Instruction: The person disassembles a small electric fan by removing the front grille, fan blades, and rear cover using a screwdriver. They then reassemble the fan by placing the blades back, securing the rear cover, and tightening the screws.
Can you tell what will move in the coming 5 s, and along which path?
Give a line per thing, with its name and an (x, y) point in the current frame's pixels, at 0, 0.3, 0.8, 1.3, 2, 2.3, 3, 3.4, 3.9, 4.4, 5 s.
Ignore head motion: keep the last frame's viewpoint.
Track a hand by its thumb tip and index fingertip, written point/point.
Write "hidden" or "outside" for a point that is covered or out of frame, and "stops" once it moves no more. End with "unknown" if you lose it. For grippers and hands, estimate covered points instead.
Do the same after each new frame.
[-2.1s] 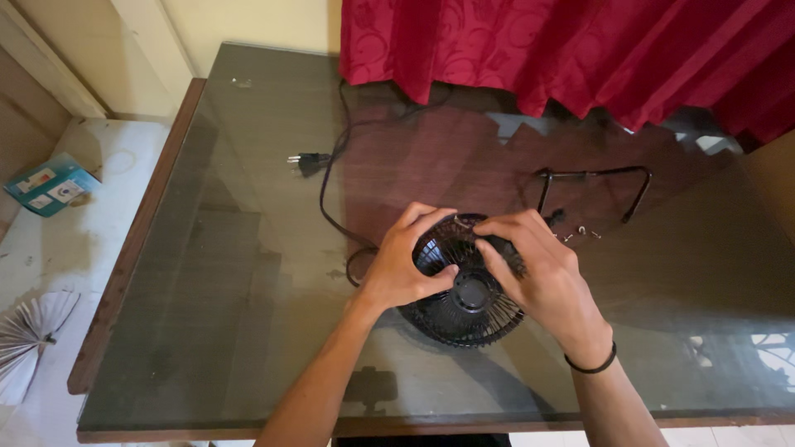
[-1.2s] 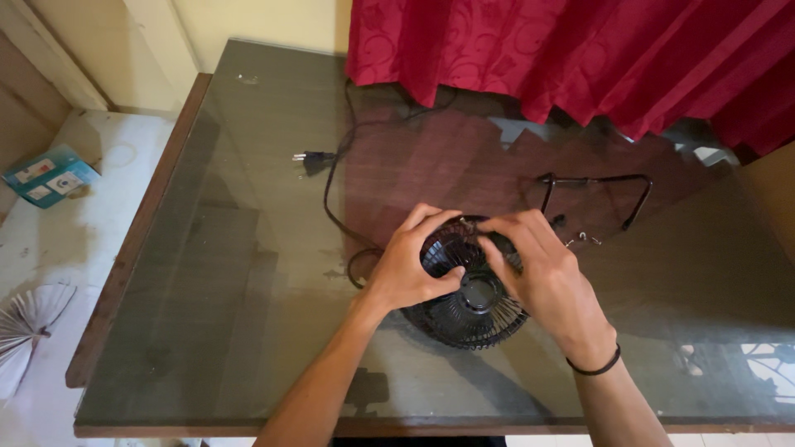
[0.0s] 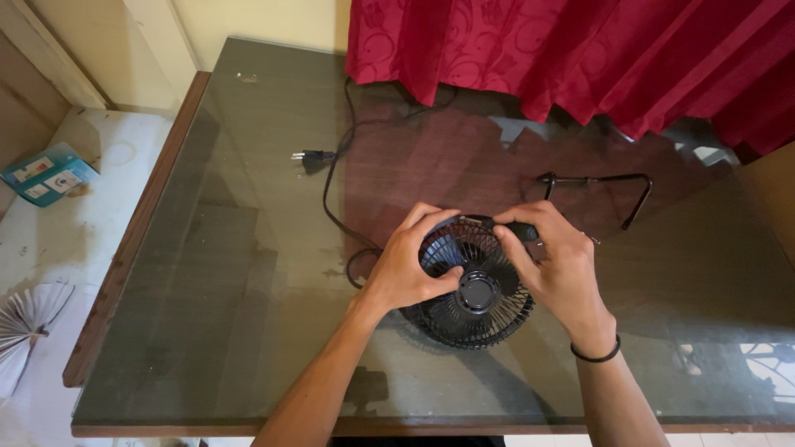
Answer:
black-handled screwdriver: (514, 230) (513, 229) (509, 234) (499, 225) (494, 220) (508, 222) (519, 252) (519, 265) (522, 279) stops
left hand: (459, 274)/(458, 214) (460, 275)/(460, 211) (459, 274)/(461, 213) (459, 274)/(456, 215) (464, 274)/(460, 214) (464, 277)/(454, 211) (466, 279)/(459, 225) (468, 285)/(458, 243) (471, 292)/(464, 254) (475, 296)/(467, 258) (477, 298)/(467, 260)
right hand: (499, 231)/(505, 217) (496, 232)/(503, 216) (489, 239)/(495, 220) (478, 231)/(490, 216) (473, 225)/(488, 210) (485, 227)/(502, 210) (500, 252)/(514, 237) (507, 258)/(521, 251) (510, 277)/(522, 270) (516, 281)/(529, 276) (521, 280)/(534, 274)

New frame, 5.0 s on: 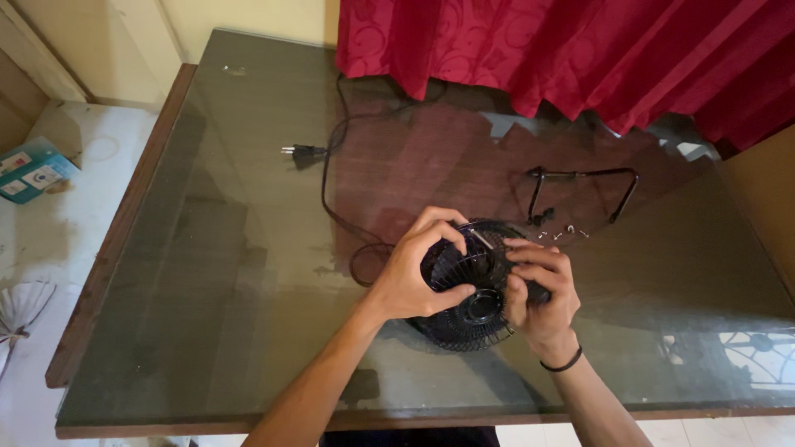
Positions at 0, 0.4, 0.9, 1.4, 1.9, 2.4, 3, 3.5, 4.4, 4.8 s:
small black electric fan: (470, 286) (468, 286) (467, 278) (459, 266) (454, 268) (497, 244) (416, 246) (381, 234) (416, 244) (418, 245)
black-handled screwdriver: (517, 273) (512, 275) (595, 243) (538, 262) (533, 270) (528, 277) stops
left hand: (469, 290)/(458, 253) (475, 295)/(460, 254) (456, 278)/(441, 238) (441, 248)/(425, 220) (434, 246)/(421, 218) (501, 245)/(485, 209) (386, 225)/(367, 194) (331, 200)/(335, 171) (389, 234)/(374, 203) (397, 230)/(376, 204)
right hand: (511, 272)/(524, 266) (499, 278)/(515, 272) (613, 239)/(607, 243) (526, 252)/(528, 246) (524, 267)/(495, 272) (499, 247)/(475, 236) (474, 268)/(464, 245) (476, 266)/(464, 249) (456, 236)/(451, 222) (464, 231)/(467, 225)

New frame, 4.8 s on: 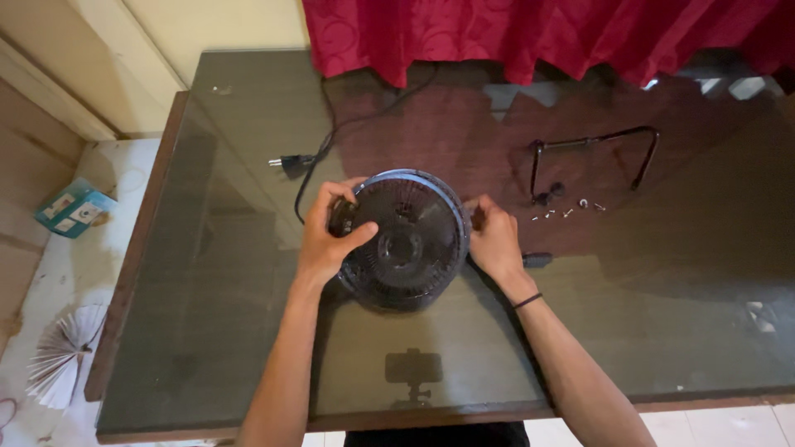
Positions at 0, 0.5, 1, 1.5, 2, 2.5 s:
small black electric fan: (400, 240) (403, 234) (410, 216) (423, 218) (424, 225) (422, 228)
left hand: (375, 227)/(351, 202) (380, 223)/(355, 175) (387, 223)/(356, 183) (400, 237)/(356, 187) (411, 249)/(371, 182) (405, 248)/(381, 184)
right hand: (461, 218)/(464, 210) (468, 216)/(449, 211) (485, 209)/(470, 201) (459, 219)/(470, 201) (455, 234)/(481, 208) (449, 242)/(471, 199)

